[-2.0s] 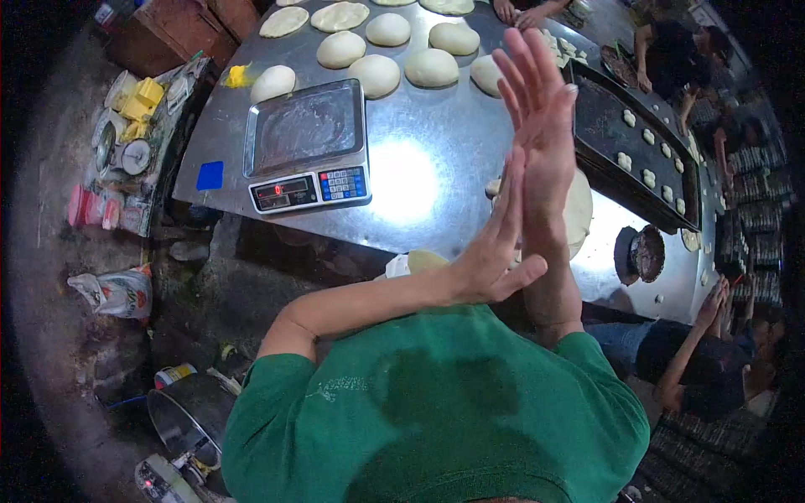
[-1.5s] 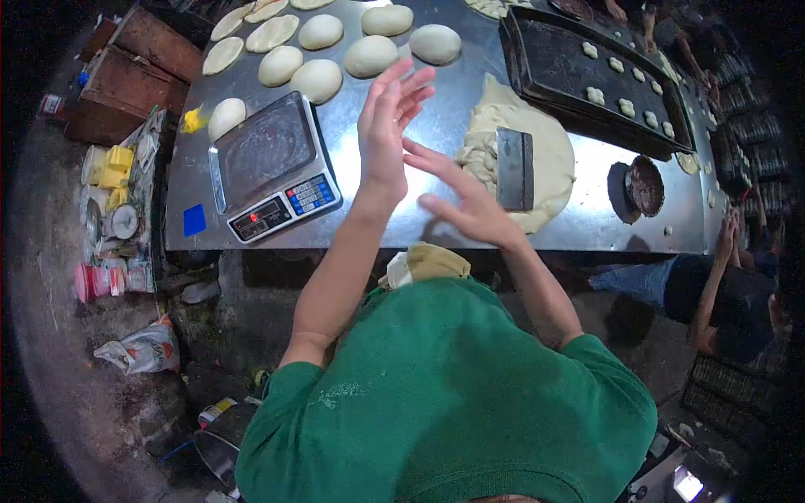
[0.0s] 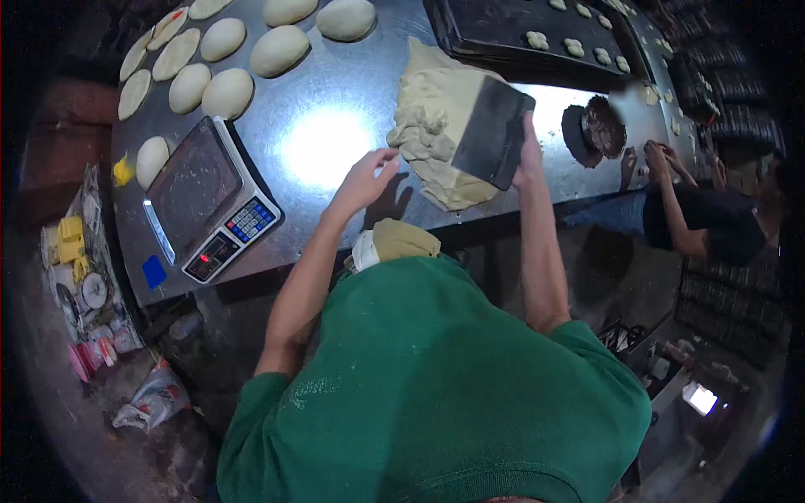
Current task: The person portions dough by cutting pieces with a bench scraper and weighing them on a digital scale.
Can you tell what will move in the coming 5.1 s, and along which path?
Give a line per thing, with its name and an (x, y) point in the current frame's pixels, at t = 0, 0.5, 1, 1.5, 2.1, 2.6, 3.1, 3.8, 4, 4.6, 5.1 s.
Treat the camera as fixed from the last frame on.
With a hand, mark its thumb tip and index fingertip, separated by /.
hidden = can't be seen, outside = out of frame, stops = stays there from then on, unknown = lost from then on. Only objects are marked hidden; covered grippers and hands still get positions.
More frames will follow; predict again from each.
metal bench scraper: (493, 132) (412, 91) (363, 161) (518, 175) (438, 164) (360, 210) (372, 215) (525, 221) (511, 207) (387, 205) (380, 199)
dough portion: hidden hidden (416, 187) (445, 169) (402, 193) (234, 207) (182, 193) stops
left hand: (398, 164)/(397, 152) (435, 140)/(419, 115) (431, 209)/(401, 192) (432, 122)/(412, 109) (409, 200)/(405, 177) (198, 215)/(198, 206) (219, 201)/(220, 188) (463, 210)/(462, 195) (455, 207)/(459, 193) (338, 253)/(336, 260) (161, 265)/(163, 257)
right hand: (523, 113)/(498, 111) (422, 101)/(425, 82) (368, 166)/(368, 149) (527, 164)/(530, 158) (438, 166)/(453, 156) (352, 205)/(365, 189) (363, 207)/(370, 194) (536, 215)/(541, 204) (519, 204)/(525, 187) (379, 198)/(384, 181) (374, 195)/(378, 184)

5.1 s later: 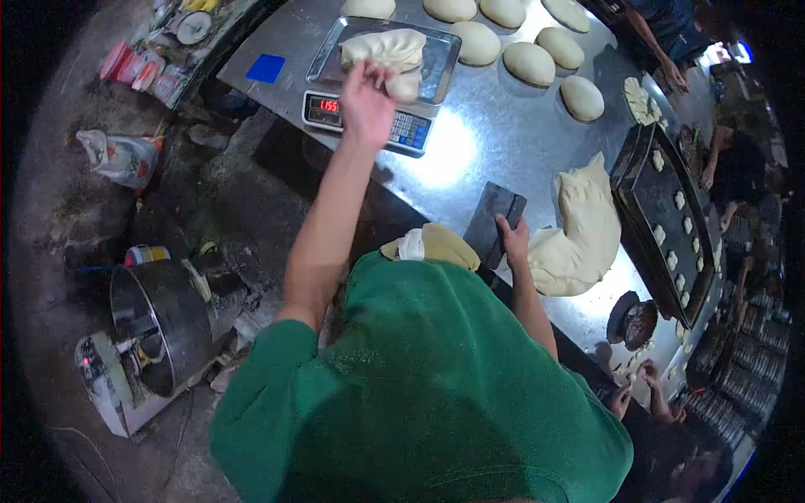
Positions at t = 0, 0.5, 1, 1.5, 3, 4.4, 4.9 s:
metal bench scraper: (494, 223) (498, 219) (496, 223) (538, 262) (483, 219) (510, 240) (561, 284)
left hand: (356, 63)/(368, 62) (377, 44)/(375, 38) (483, 189)/(481, 178) (538, 233)/(537, 236) (435, 90)/(435, 86) (438, 209)/(440, 214) (522, 221)/(513, 226)
right hand: (499, 216)/(504, 213) (509, 206)/(514, 210) (505, 213)/(509, 214) (554, 264)/(554, 262) (488, 211)/(495, 211) (522, 233)/(525, 229) (577, 282)/(580, 278)

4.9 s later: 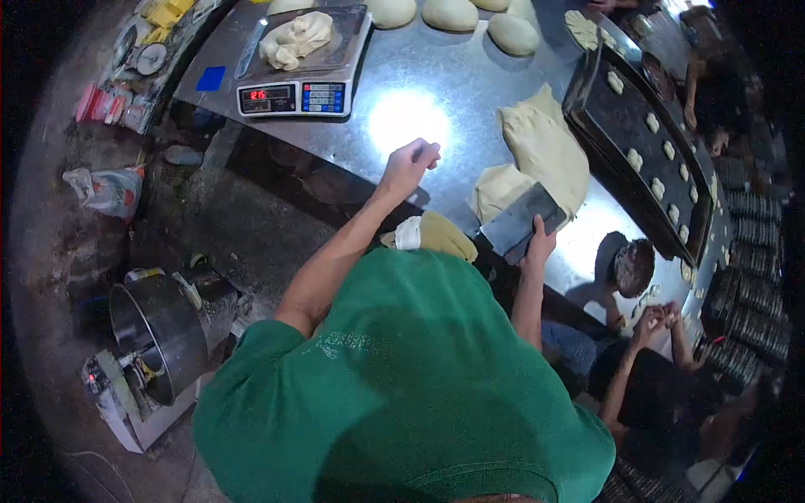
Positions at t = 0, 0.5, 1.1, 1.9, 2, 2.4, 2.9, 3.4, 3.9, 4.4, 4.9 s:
metal bench scraper: (522, 223) (430, 134) (315, 28) (489, 189) (512, 210) (536, 229) (520, 198) (531, 191) stops
dough portion: (296, 40) (296, 40) (296, 40) (296, 40) (296, 40) (296, 40) (296, 40) (296, 40) (293, 37) (281, 40) (285, 0)
tiny dough scrap: hidden hidden hidden (406, 145) (431, 161) hidden hidden hidden hidden hidden hidden
left hand: (436, 147)/(434, 159) (293, 68)/(296, 66) (270, 54)/(266, 53) (409, 155)/(401, 123) (433, 170)/(428, 137) (504, 201)/(525, 173) (419, 198)/(423, 191) (258, 68)/(259, 63) (264, 75)/(264, 73) (288, 65)/(281, 65) (292, 60)/(293, 58)
right hand: (538, 216)/(542, 213) (437, 116)/(446, 111) (312, 15)/(327, 9) (502, 175)/(509, 170) (527, 199)/(532, 196) (551, 224)/(555, 219) (537, 193)/(556, 197) (350, 77)/(350, 72) (279, 54)/(268, 46) (282, 17)/(279, 19) outside

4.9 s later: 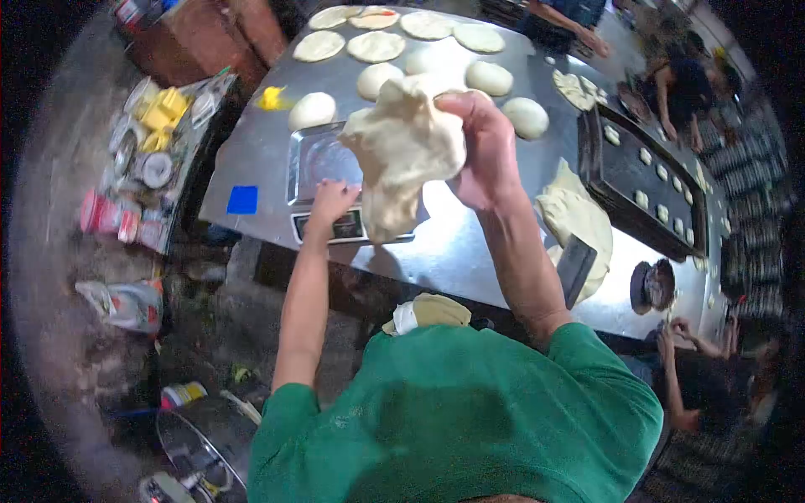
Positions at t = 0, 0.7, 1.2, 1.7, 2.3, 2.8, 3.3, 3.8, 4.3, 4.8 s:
dough portion: (400, 148) (499, 268) (520, 238) (508, 257) (537, 267) (548, 288) (550, 294) (558, 271) (463, 148) (451, 168)
left hand: (354, 187)/(348, 182) (522, 262)/(522, 259) (500, 255)/(507, 249) (530, 235)/(545, 240) (567, 253)/(565, 236) (608, 347)/(596, 299) (604, 307)/(597, 205) (589, 276)/(576, 265) (444, 176)/(421, 143) (372, 236)/(367, 229)
right hand: (447, 102)/(411, 90) (553, 276)/(540, 255) (578, 233)/(548, 238) (592, 239)/(553, 244) (616, 276)/(601, 274) (628, 270)/(613, 235) (591, 340)/(584, 290) (605, 251)/(586, 197) (477, 178)/(472, 171) (584, 283)/(587, 285)

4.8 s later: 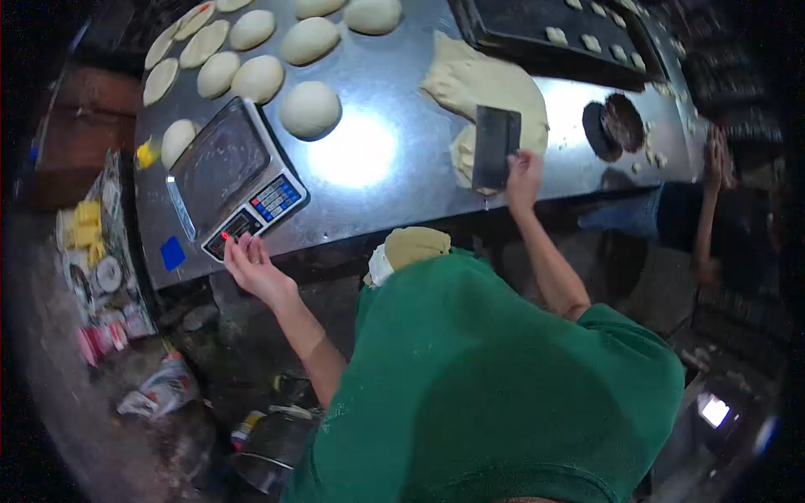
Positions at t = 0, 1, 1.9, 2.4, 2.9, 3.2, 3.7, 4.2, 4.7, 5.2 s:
metal bench scraper: (496, 148) (603, 179) (508, 126) (425, 140) (549, 162) (483, 145) (389, 161) (420, 186) (493, 151) (508, 126)
dough portion: hidden hidden (477, 154) (473, 172) (479, 179) (454, 178) (275, 234) (203, 163) stops
left hand: (231, 246)/(231, 237) (544, 177)/(557, 141) (521, 183)/(519, 161) (507, 200)/(490, 174) (484, 185)/(463, 165) (433, 182)/(424, 179) (229, 249)/(253, 208) (172, 198)/(183, 194) (293, 196)/(302, 187) (363, 222)/(369, 209)
right hand: (512, 156)/(519, 157) (588, 196)/(594, 182) (511, 129)/(519, 121) (439, 146)/(437, 132) (547, 167)/(552, 162) (485, 160)/(491, 157) (390, 162)/(391, 159) (429, 177)/(427, 175) (500, 143)/(490, 141) (512, 115)/(504, 116)

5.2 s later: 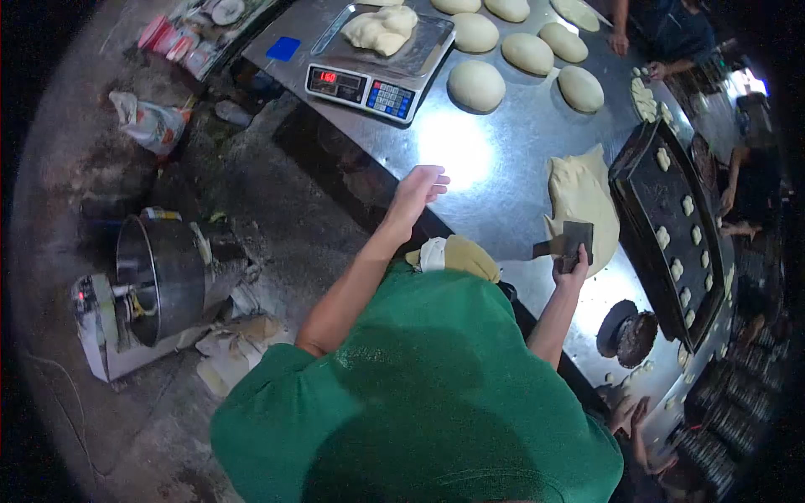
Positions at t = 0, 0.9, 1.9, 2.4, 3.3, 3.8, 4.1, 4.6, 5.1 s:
metal bench scraper: (572, 245) (507, 168) (446, 115) (564, 253) (555, 224) (522, 218) (524, 212) (526, 212) (543, 219)
left hand: (434, 170)/(444, 171) (350, 43)/(356, 44) (430, 99)/(439, 87) (519, 225)/(520, 225) (532, 241)/(538, 243) (415, 61)/(418, 59) (399, 31)/(385, 20) (429, 172)/(436, 167) (508, 201)/(517, 191)
right hand: (582, 243)/(576, 239) (512, 165)/(513, 163) (456, 111)/(447, 115) (571, 256)/(564, 251) (557, 237)/(565, 233) (524, 214)/(534, 216) (529, 205)/(536, 213) (528, 204)/(537, 215) (561, 216)/(550, 212)

